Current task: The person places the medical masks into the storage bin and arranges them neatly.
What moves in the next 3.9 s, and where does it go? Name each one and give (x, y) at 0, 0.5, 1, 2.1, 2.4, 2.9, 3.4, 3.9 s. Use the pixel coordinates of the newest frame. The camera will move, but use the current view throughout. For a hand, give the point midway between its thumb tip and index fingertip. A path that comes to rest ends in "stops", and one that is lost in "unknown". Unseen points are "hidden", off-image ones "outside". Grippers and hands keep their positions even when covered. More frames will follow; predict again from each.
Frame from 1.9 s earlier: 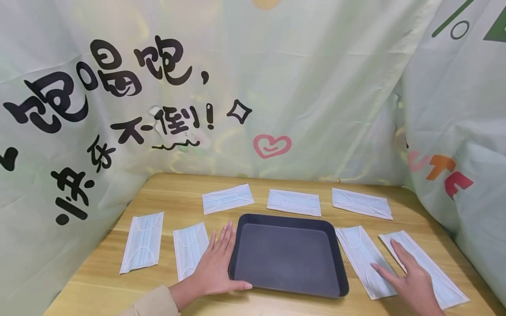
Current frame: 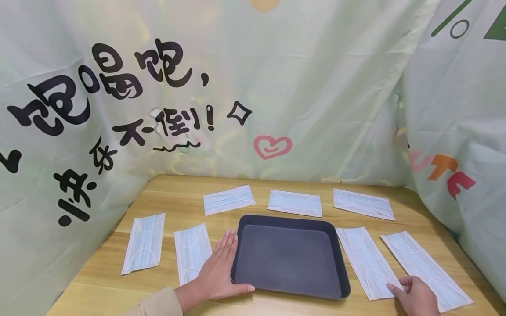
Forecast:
light blue medical mask: hidden (369, 261) hidden (386, 241) (383, 234) (367, 230) (342, 236) (317, 243)

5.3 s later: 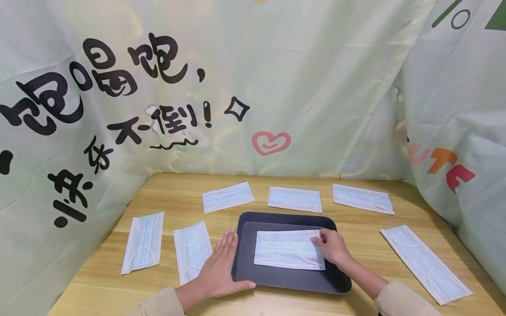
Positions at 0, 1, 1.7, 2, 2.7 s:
right hand: (321, 243) (324, 239) (351, 236) (367, 238) (402, 249)

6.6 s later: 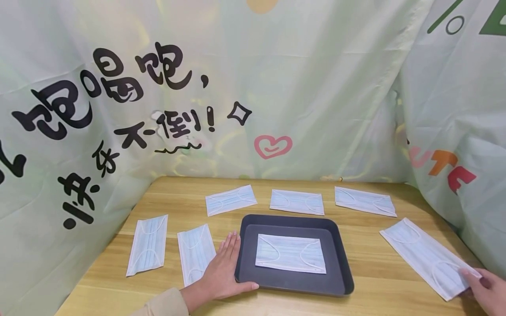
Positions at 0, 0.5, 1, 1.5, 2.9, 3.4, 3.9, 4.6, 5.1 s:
light blue medical mask: hidden hidden (436, 250) (436, 252) hidden hidden (354, 241) (318, 243) (300, 245)

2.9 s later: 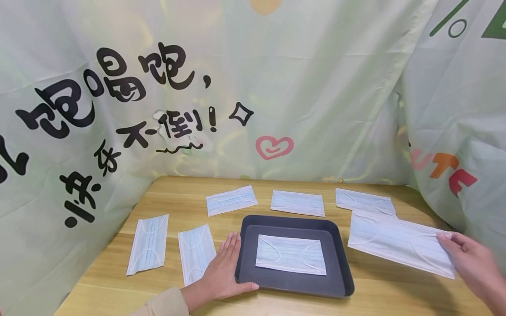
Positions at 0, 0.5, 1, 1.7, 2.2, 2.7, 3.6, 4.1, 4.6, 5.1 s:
light blue medical mask: hidden hidden (355, 243) (319, 245) (301, 246) (293, 247) (292, 251) stops

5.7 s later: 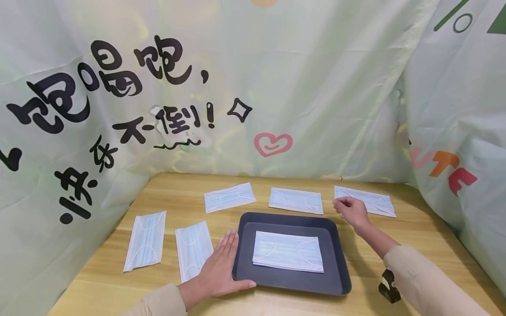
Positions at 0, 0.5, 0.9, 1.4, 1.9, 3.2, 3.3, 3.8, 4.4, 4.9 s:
light blue medical mask: (296, 200) (296, 200) (296, 200) (296, 200) (295, 200) (304, 200) (305, 200) (307, 199) stops
right hand: (339, 203) (334, 203) (331, 207) (329, 208) (327, 211) (336, 203) (336, 203) (338, 202) stops

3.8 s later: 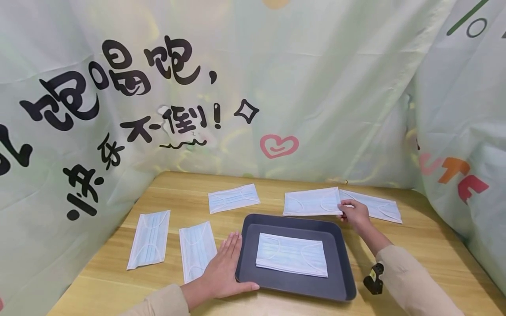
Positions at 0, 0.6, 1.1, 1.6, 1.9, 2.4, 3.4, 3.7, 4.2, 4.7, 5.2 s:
light blue medical mask: (312, 202) (313, 198) (315, 199) (314, 208) (316, 213) (312, 224) (294, 242) (293, 243) (292, 249) stops
right hand: (344, 206) (344, 206) (347, 207) (348, 216) (351, 222) (349, 235) (331, 248) (329, 250) (328, 254) (337, 260) (341, 253)

